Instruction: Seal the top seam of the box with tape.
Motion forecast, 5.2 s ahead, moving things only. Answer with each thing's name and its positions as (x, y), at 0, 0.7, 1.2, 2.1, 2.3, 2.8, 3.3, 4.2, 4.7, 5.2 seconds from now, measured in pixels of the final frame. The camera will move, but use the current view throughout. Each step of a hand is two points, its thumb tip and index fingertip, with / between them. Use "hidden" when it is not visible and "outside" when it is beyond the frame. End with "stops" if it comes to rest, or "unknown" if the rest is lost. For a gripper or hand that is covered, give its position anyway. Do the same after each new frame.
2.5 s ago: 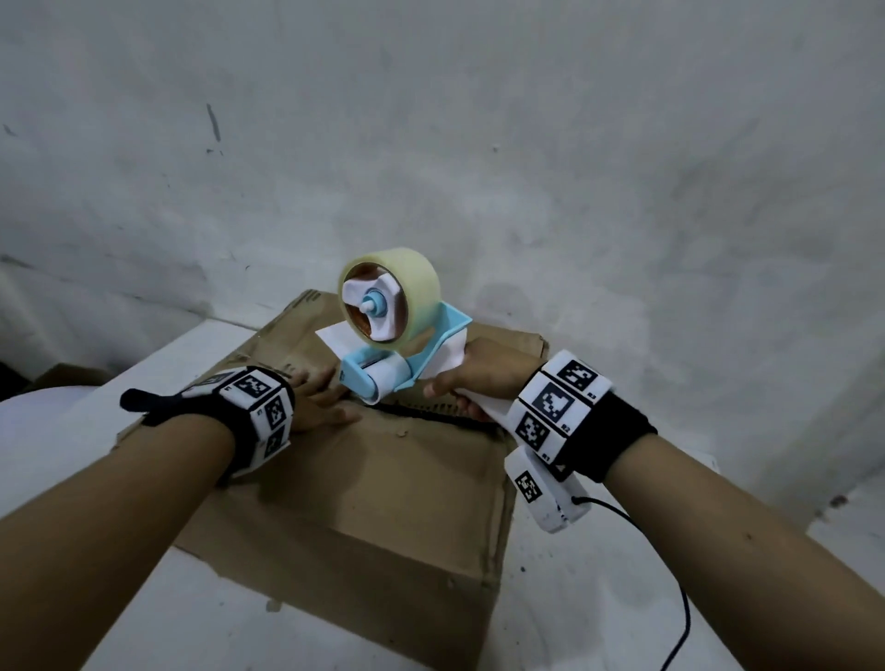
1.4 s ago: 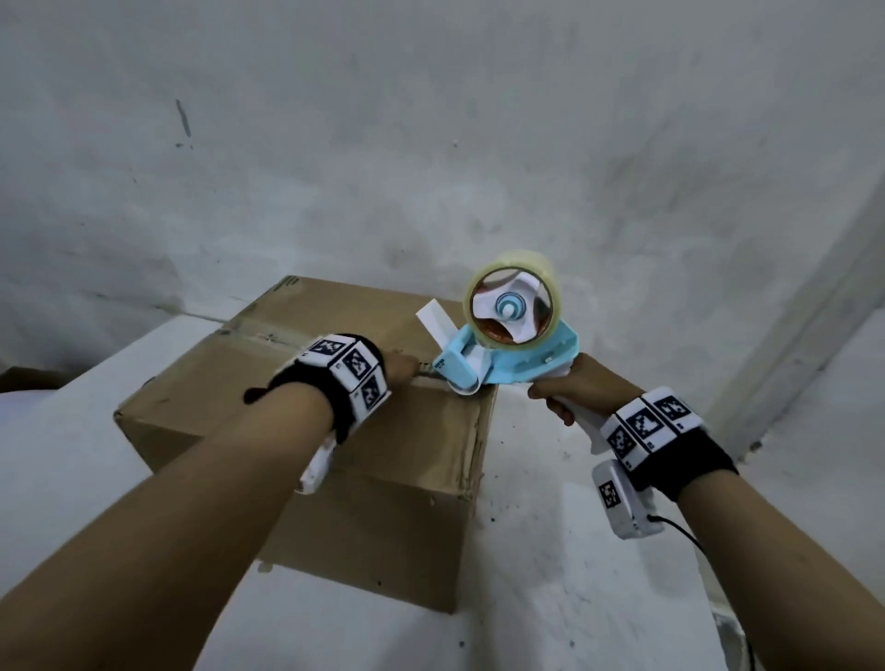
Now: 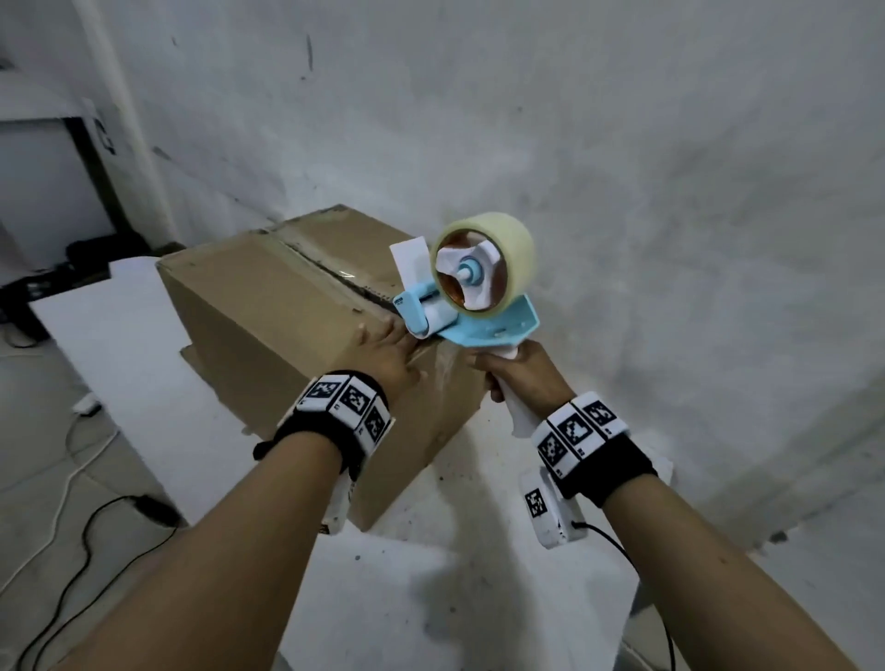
blue and white tape dispenser with clear tape roll: (480, 304) (499, 300) (527, 311) (538, 371) (525, 368) (579, 406) (544, 391) (542, 400) (560, 317) (344, 228)
left hand: (422, 370)/(427, 318) (441, 361)/(435, 303) (437, 355)/(435, 318) (441, 332)/(454, 314) (443, 340)/(450, 314) (443, 337)/(452, 309) (442, 341)/(455, 322) (442, 347)/(473, 297) (574, 350)/(554, 356) (381, 280)/(393, 288)
right hand: (470, 359)/(480, 362) (482, 352)/(491, 363) (526, 365)/(534, 370) (526, 422)/(540, 434) (512, 415)/(528, 434) (563, 461)/(572, 475) (529, 440)/(538, 454) (527, 452)/(535, 466) (517, 368)/(529, 350) (394, 325)/(397, 289)

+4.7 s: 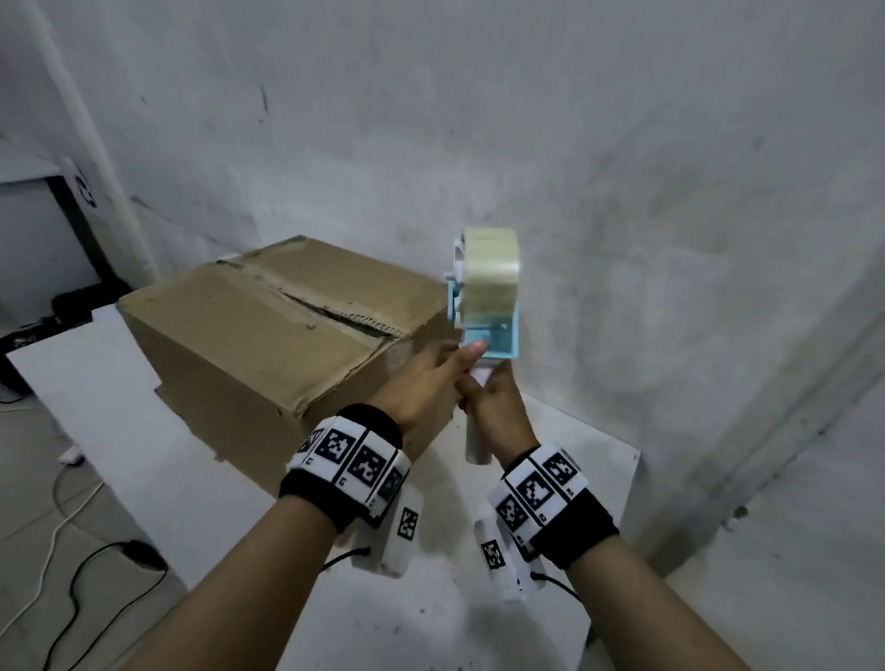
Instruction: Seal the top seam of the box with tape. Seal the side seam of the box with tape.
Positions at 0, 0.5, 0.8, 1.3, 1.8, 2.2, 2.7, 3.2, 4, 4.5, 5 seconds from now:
blue and white tape dispenser with clear tape roll: (485, 315) (272, 251) (175, 252) (144, 250) (121, 256) (127, 255) (120, 260) (122, 261) (109, 199) (73, 310) (102, 393)
left hand: (487, 342)/(482, 351) (311, 295)/(323, 301) (210, 293)/(219, 300) (152, 285)/(131, 277) (148, 297)/(142, 278) (149, 295)/(143, 275) (149, 293)/(145, 281) (150, 295)/(148, 284) (137, 270)/(134, 262) (83, 417)/(154, 340) (50, 293)/(141, 318)
right hand: (449, 366)/(463, 349) (328, 336)/(333, 303) (365, 345)/(380, 319) (302, 321)/(340, 293) (193, 296)/(248, 270) (197, 274)/(211, 258) (210, 273)/(245, 265) (188, 281)/(222, 255) (48, 234)/(103, 259) outside/(102, 351) (64, 486)/(89, 483)

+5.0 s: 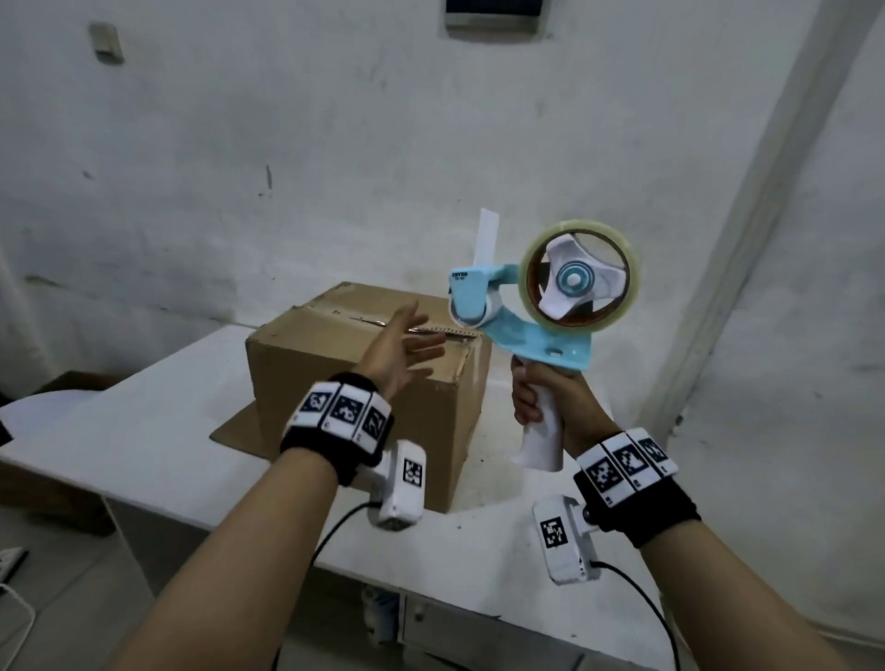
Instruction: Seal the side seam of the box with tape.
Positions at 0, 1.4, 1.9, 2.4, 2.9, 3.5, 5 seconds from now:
blue and white tape dispenser with clear tape roll: (549, 315) (416, 320) (481, 307) (490, 288) (501, 261) (508, 282) (496, 295)
left hand: (412, 300)/(435, 314) (335, 283)/(348, 318) (406, 305)/(404, 307) (437, 266)/(437, 253) (474, 247)/(481, 237) (499, 282)/(517, 256) (487, 311)/(498, 316)
right hand: (515, 370)/(518, 371) (378, 371)/(383, 378) (439, 353)/(446, 359) (459, 326)/(467, 325) (466, 291)/(464, 294) (478, 308)/(475, 311) (474, 315)/(473, 322)

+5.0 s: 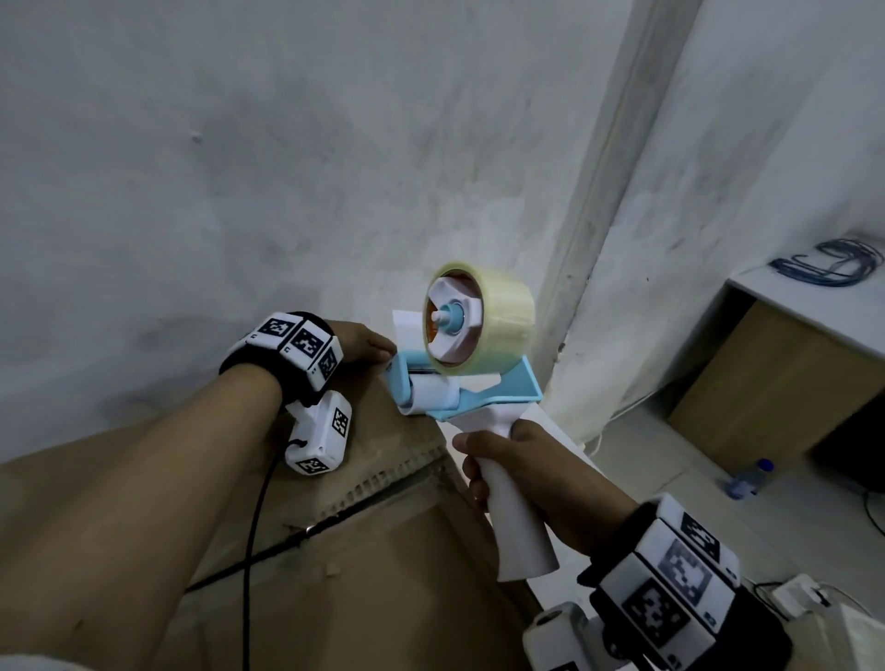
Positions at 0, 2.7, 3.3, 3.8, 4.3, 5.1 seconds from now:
blue and white tape dispenser with clear tape roll: (470, 371) outside outside outside outside outside
right hand: (453, 437)/(457, 451) outside outside outside outside outside

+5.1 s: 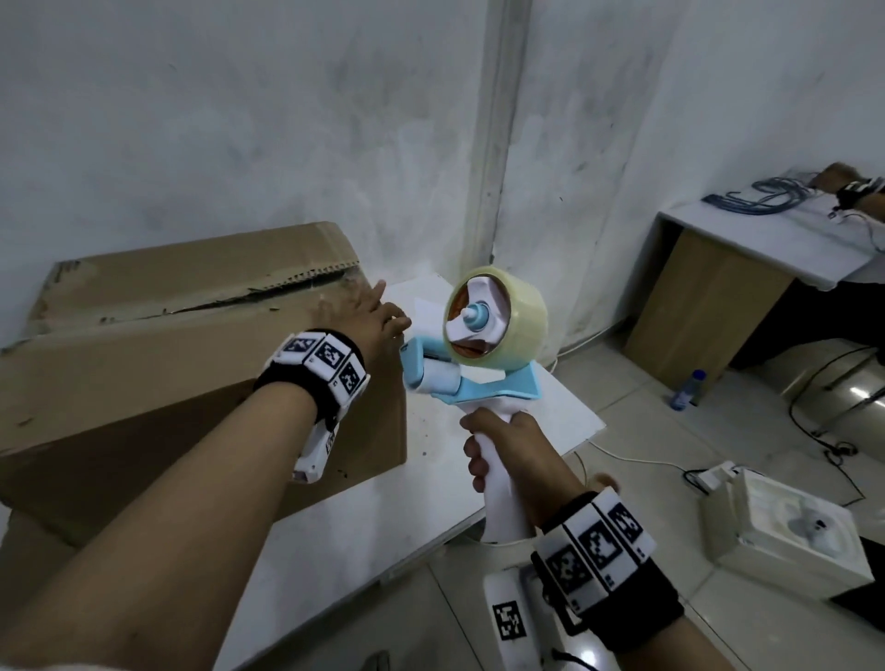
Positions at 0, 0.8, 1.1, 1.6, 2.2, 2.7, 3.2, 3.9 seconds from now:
blue and white tape dispenser with clear tape roll: (484, 357) (516, 342) (501, 345) (499, 327) (542, 325) (516, 361) (509, 368) (510, 354)
left hand: (395, 320)/(399, 305) (411, 327)/(410, 322) (410, 329)/(409, 316) (411, 329)/(410, 313) (410, 345)/(412, 315) (407, 340)/(405, 330) (403, 332)/(392, 339) (403, 332)/(380, 283)
right hand: (461, 414)/(465, 427) (487, 411)/(496, 421) (475, 399)/(485, 400) (476, 368)/(488, 363) (486, 393)/(505, 417) (481, 425)/(492, 430) (475, 428)/(481, 434) (474, 413)/(479, 420)

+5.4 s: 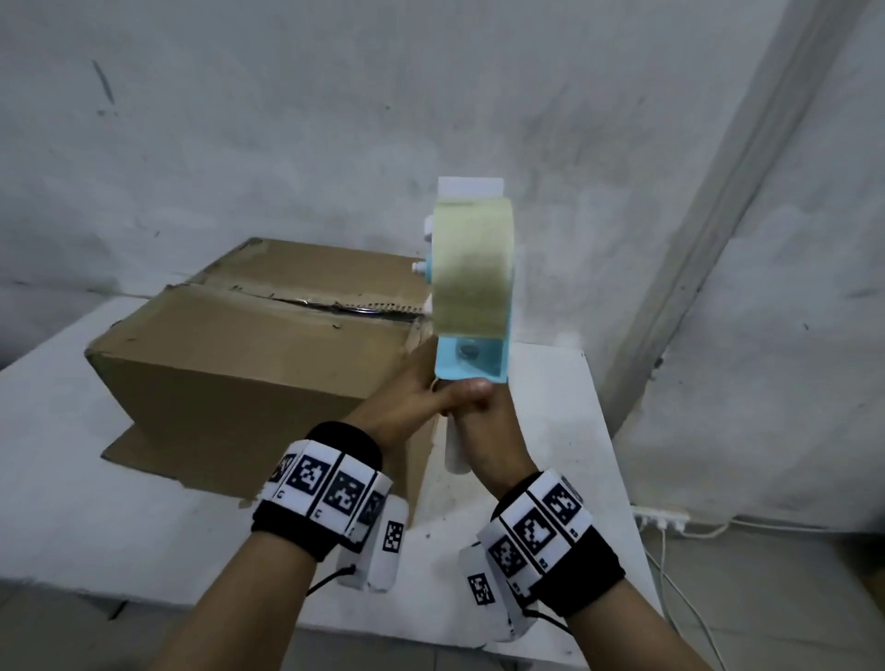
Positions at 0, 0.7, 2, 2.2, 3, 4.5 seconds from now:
blue and white tape dispenser with clear tape roll: (470, 311) (536, 297) (527, 287) (526, 278) (520, 281) (556, 297)
left hand: (507, 390)/(499, 345) (428, 365)/(417, 351) (450, 261)/(437, 253) (452, 264)/(442, 259) (447, 261)/(435, 262) (425, 382)/(415, 351)
right hand: (435, 375)/(429, 370) (505, 359)/(510, 357) (512, 332)/(518, 328) (514, 321)/(518, 321) (500, 321)/(504, 320) (534, 353)/(547, 354)

